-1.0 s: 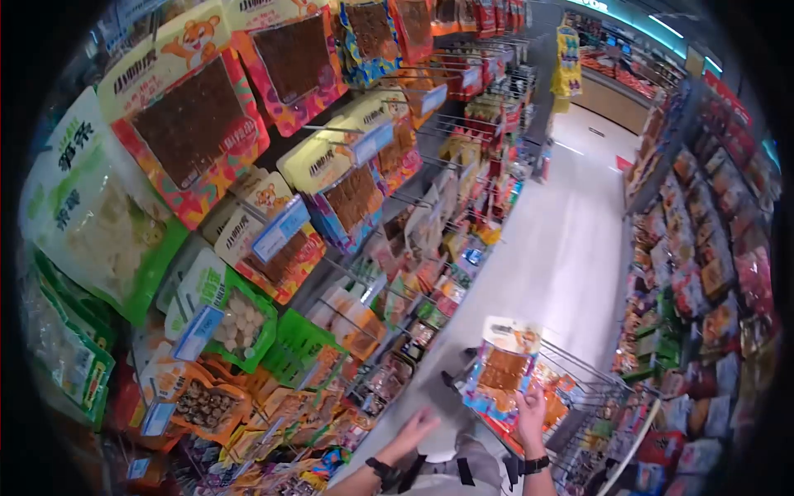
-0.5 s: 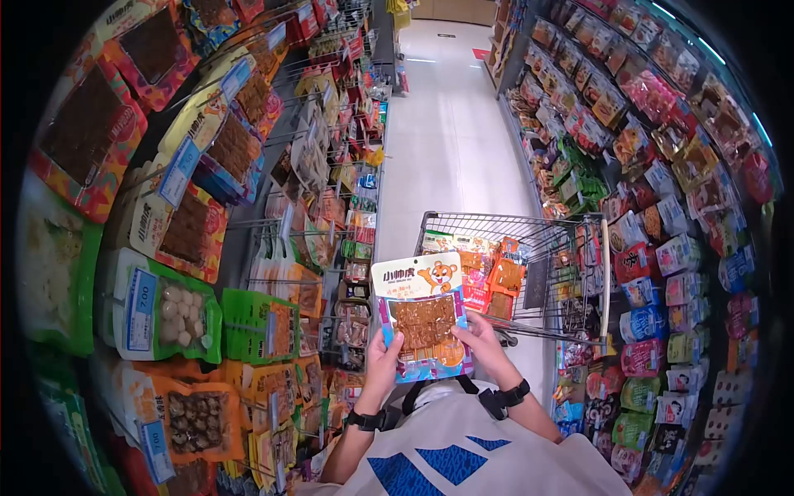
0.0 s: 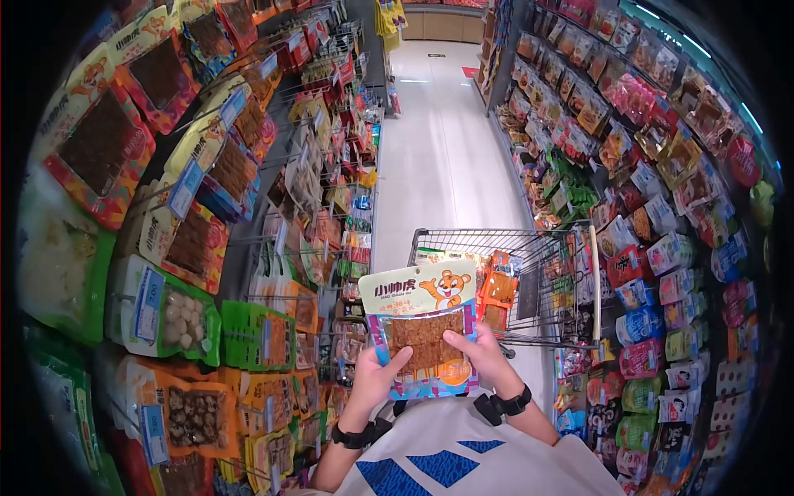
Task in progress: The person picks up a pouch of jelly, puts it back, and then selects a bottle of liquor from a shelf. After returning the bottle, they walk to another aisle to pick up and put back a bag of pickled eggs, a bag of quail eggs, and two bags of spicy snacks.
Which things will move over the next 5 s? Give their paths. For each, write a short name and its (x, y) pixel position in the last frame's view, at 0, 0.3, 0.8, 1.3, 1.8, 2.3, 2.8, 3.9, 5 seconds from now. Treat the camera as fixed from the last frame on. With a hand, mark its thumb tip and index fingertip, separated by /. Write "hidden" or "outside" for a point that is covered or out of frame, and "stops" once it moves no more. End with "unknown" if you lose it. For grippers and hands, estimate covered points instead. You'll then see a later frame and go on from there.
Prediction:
blue and cream spicy snack bag with tiger logo: (422, 332) (431, 313) (417, 314) (449, 329) (411, 269) (408, 221) (401, 200) (315, 168) (295, 150)
wire shopping cart with snacks: (509, 286) (509, 286) (509, 286) (509, 286) (512, 274) (506, 273) (505, 249) (346, 58) (346, 58)
left hand: (409, 350)/(410, 345) (410, 344)/(368, 311) (395, 339)/(404, 320) (436, 357)/(434, 342) (419, 304)/(412, 297) (419, 243)/(411, 243) (410, 220)/(402, 221) (322, 190)/(318, 190) (288, 167)/(299, 163)
right hand: (446, 335)/(440, 327) (452, 325)/(449, 321) (424, 384)/(418, 348) (484, 318)/(482, 308) (591, 282)/(588, 280) (590, 305)/(594, 307) (585, 287)/(590, 291) (335, 155)/(330, 152) (315, 173)/(292, 149)

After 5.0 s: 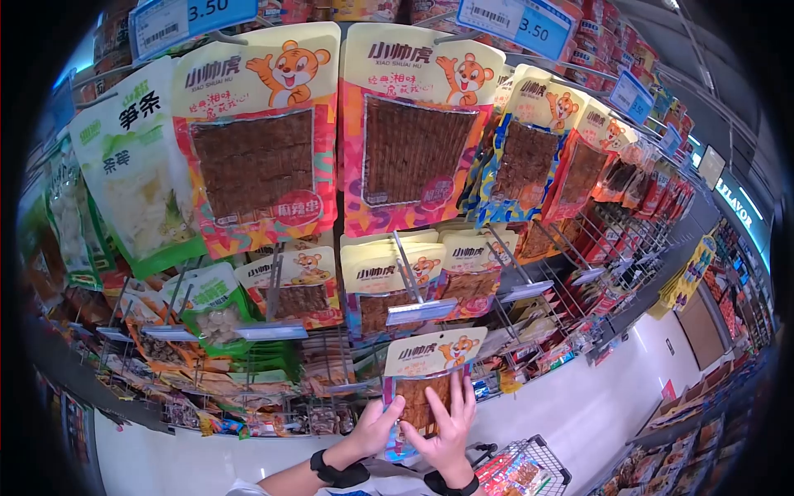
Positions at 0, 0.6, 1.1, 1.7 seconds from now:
blue and cream spicy snack bag with tiger logo: (427, 391) (427, 371) (425, 362) (424, 351)
left hand: (398, 397)/(417, 397) (396, 374)/(377, 339) (423, 395)/(435, 363) (426, 367)/(425, 328)
right hand: (403, 427)/(421, 393) (453, 381)/(476, 359) (448, 374)/(475, 344) (442, 365)/(469, 340)

